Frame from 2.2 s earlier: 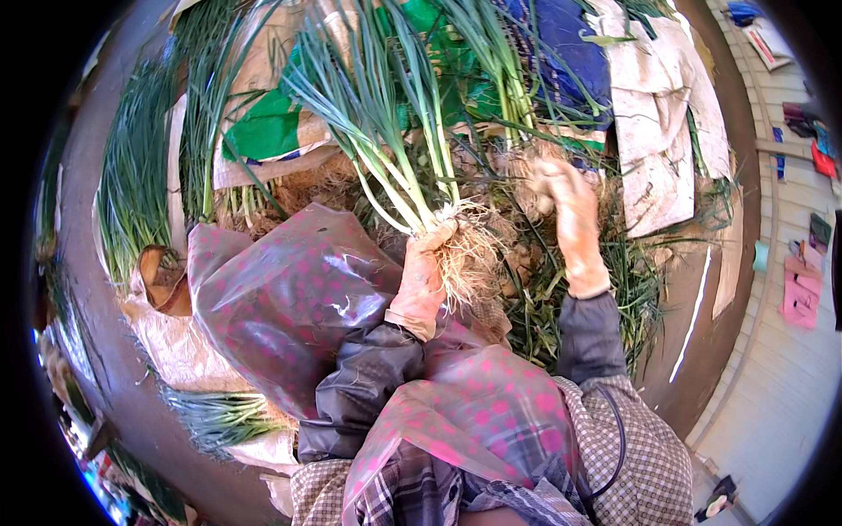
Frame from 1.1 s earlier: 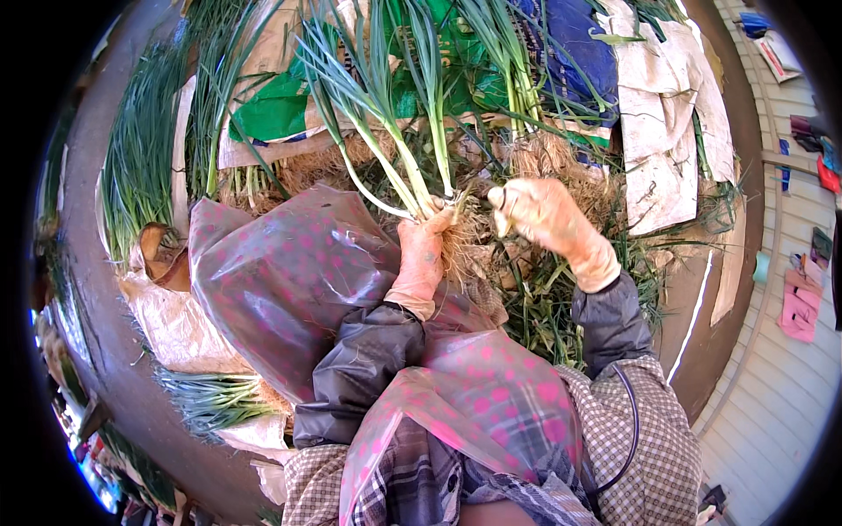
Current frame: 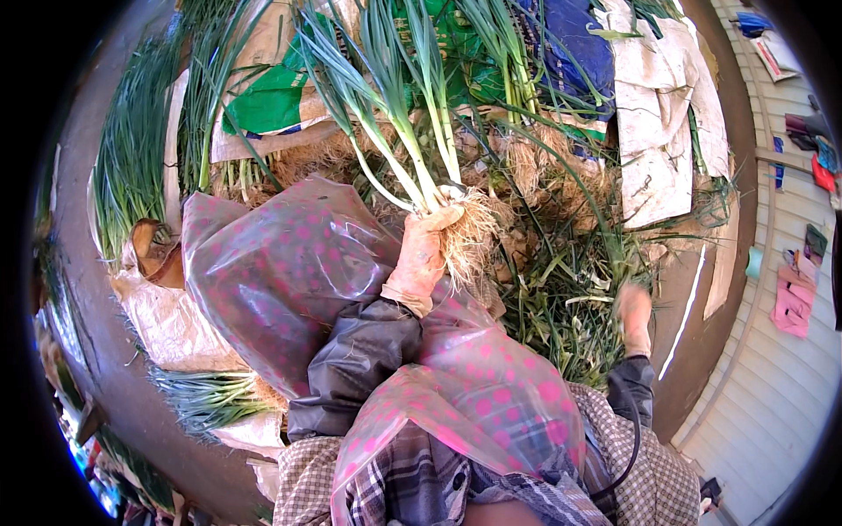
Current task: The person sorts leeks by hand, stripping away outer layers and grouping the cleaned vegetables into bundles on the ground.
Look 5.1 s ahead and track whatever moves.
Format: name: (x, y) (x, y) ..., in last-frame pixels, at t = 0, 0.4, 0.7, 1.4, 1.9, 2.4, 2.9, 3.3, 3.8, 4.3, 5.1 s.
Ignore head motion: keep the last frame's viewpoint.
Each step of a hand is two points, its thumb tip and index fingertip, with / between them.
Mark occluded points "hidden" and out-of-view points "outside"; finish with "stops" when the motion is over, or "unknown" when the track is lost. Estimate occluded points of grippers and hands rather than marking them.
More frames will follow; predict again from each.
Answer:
bunch of cleaned leeks: (405, 129) (404, 128) (398, 130) (429, 122) (417, 116) (395, 113) (413, 123) (401, 131) (392, 130) (392, 123) (396, 123)
handful of unpeeled leeks: (510, 66) (510, 66) (510, 66) (510, 66) (510, 66) (504, 54) (471, 117) (463, 124) (452, 120) hidden hidden
left hand: (454, 211)/(451, 195) (456, 221)/(452, 202) (449, 214)/(445, 197) (482, 228)/(495, 209) (479, 226)/(484, 198) (465, 211)/(463, 197) (483, 216)/(485, 206) (466, 224)/(479, 205) (462, 212)/(457, 194) stops
right hand: (618, 296)/(625, 295) (447, 214)/(460, 206) (579, 222)/(559, 222) (527, 121)/(546, 123) (578, 326)/(587, 319) (558, 128)/(550, 123) (514, 180)/(495, 151) (475, 131)/(486, 147) (567, 182)/(546, 186) (448, 151)/(445, 163) (462, 133)/(456, 141)

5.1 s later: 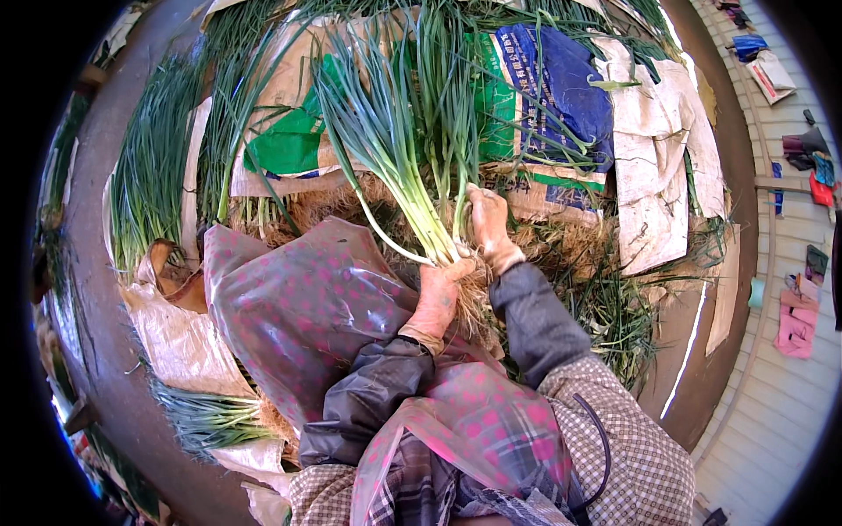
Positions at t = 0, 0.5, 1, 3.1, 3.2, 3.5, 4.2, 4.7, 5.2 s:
bunch of cleaned leeks: (410, 178) (414, 180) (420, 185) (386, 180) (388, 177) (397, 176) (381, 180) (393, 183) (387, 178)
left hand: (469, 263)/(463, 247) (450, 262)/(463, 253) (472, 289)/(483, 273) (442, 254)/(445, 241) (442, 252)/(446, 239) (440, 253)/(446, 241) (436, 253)/(436, 238) (443, 264)/(459, 250) (429, 264)/(450, 252)
right hand: (471, 188)/(465, 195) (565, 354)/(579, 343) (472, 249)/(483, 256) (457, 218)/(469, 226) (461, 233)/(471, 239) (570, 316)/(567, 325) (501, 276)/(491, 283) (473, 223)/(465, 230) (464, 223)/(482, 238)

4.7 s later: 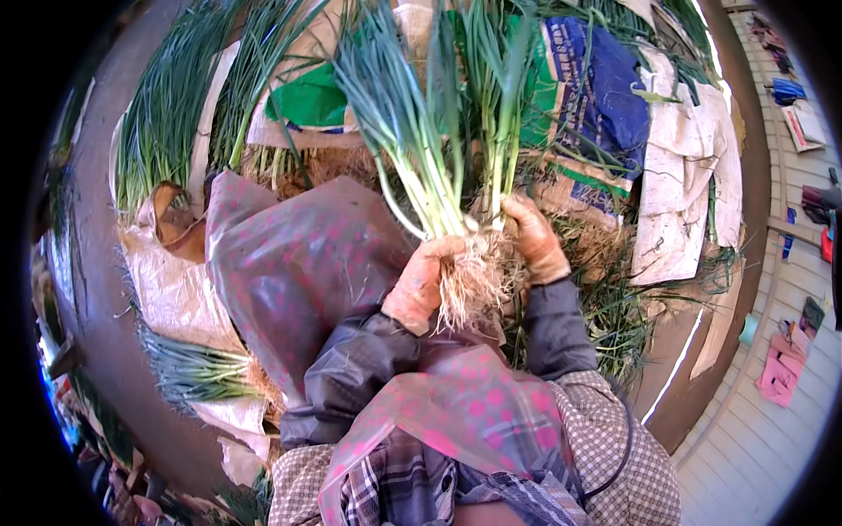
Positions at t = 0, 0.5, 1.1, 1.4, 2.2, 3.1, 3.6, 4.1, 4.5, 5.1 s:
small handful of unpeeled leeks: hidden hidden hidden hidden (486, 115) (486, 115) (486, 115) (486, 115) (501, 125) (472, 135)
left hand: (464, 244)/(481, 232) (449, 242)/(472, 233) (461, 242)/(474, 233) (455, 237)/(467, 225) (446, 235)/(465, 227) (468, 239)/(474, 219) (457, 248)/(464, 227) (461, 246)/(477, 234) (468, 237)/(492, 228) (456, 235)/(470, 216)
right hand: (498, 206)/(489, 212) (490, 204)/(505, 223) (472, 156)/(487, 163) (480, 202)/(489, 208) (481, 181)/(473, 190) (477, 225)/(492, 230) (466, 199)/(460, 199) (472, 169)/(496, 168) (512, 171)/(507, 180) (613, 250)/(602, 247)

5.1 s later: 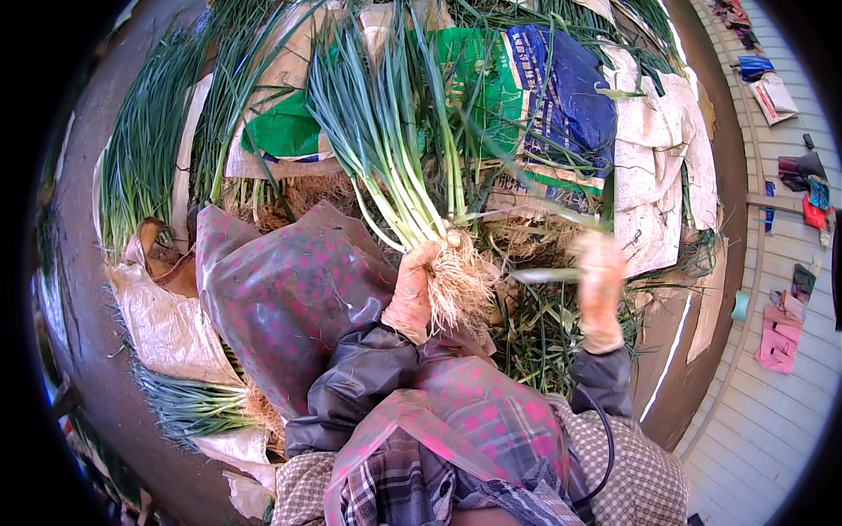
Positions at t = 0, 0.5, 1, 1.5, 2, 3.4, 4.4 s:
bunch of cleaned leeks: (392, 160) (406, 173) (389, 171) (412, 175) (407, 173) (445, 184) (482, 171)
small handful of unpeeled leeks: (449, 151) (469, 169) (469, 158) (509, 149) (472, 161) hidden hidden
left hand: (440, 248)/(452, 230) (435, 254)/(454, 237) (433, 259)/(451, 238) (452, 262)/(466, 244) (428, 255)/(451, 244) (497, 272)/(497, 252) (467, 297)/(447, 284)
right hand: (593, 250)/(582, 248) (489, 247)/(486, 219) (554, 191)/(541, 179) (474, 206)/(473, 206) (472, 255)/(466, 244) (489, 253)/(477, 222) (523, 235)/(531, 205)

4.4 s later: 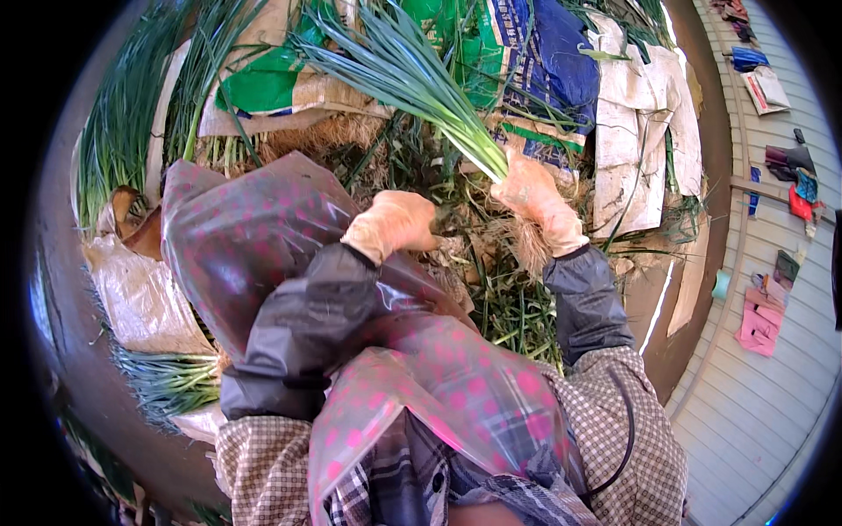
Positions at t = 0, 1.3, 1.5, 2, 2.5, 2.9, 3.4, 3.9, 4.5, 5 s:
bunch of cleaned leeks: (454, 118) (397, 131) (395, 131) (338, 128) (251, 324) (245, 325) (249, 312) (249, 311) (244, 322) (247, 322)
left hand: (439, 244)/(418, 232) (428, 122)/(427, 124) (427, 125)/(425, 132) (344, 225)/(369, 213) (230, 491)/(228, 477) (230, 485)/(226, 469) (220, 477)/(213, 462) (221, 472)/(214, 466) (212, 476)/(207, 457) (208, 474)/(199, 462)
right hand: (497, 181)/(505, 153) (547, 333)/(556, 326) (507, 250)/(533, 220) (475, 227)/(472, 229) (555, 95)/(547, 85) (603, 108)/(594, 104) (520, 60)/(512, 62) (516, 102)/(506, 102) (487, 213)/(492, 178) (480, 193)/(485, 167)

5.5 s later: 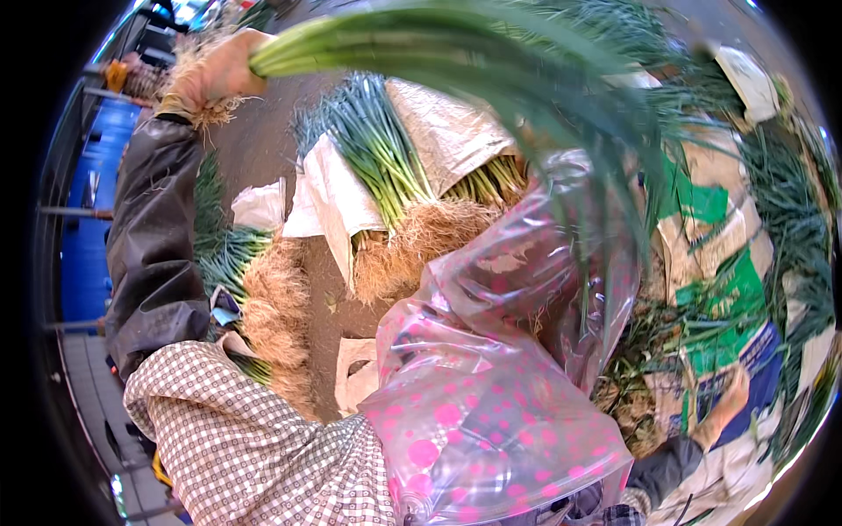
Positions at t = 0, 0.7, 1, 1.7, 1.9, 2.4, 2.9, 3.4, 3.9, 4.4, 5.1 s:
bunch of cleaned leeks: (408, 42) (394, 152) (397, 119) stops
green, blue and white printed sack: (710, 296) (710, 296) (720, 289) (737, 341) (737, 341) (737, 341) (737, 341) (737, 341) (737, 341) (737, 341) hidden
beige woven sack: hidden (712, 160) (712, 160) (712, 160) (703, 189) (758, 230) (762, 313) (762, 313) (762, 313) (762, 313) hidden
large leek bundle wrapped in white sack: hidden (652, 150) (652, 150) (652, 150) (652, 150) (652, 150) (652, 150) (672, 141) (660, 162) (657, 161) (746, 309)
left hand: (265, 87)/(278, 68) (403, 203)/(400, 208) (374, 157)/(368, 145) (612, 152)/(612, 136) (597, 143)/(590, 112) (592, 128)/(576, 104) (598, 133)/(593, 113) (600, 130)/(597, 107) (602, 130)/(592, 105) (607, 138)/(601, 136) (722, 280)/(724, 281)
right hand: (740, 369)/(735, 365) (669, 243)/(707, 237) (667, 227)/(672, 221) (656, 270)/(640, 257) (689, 199)/(681, 199) (817, 317)/(821, 317) (645, 253)/(682, 243) (757, 142)/(754, 138) (697, 217)/(696, 231) (720, 203)/(718, 197) (762, 348)/(763, 348)

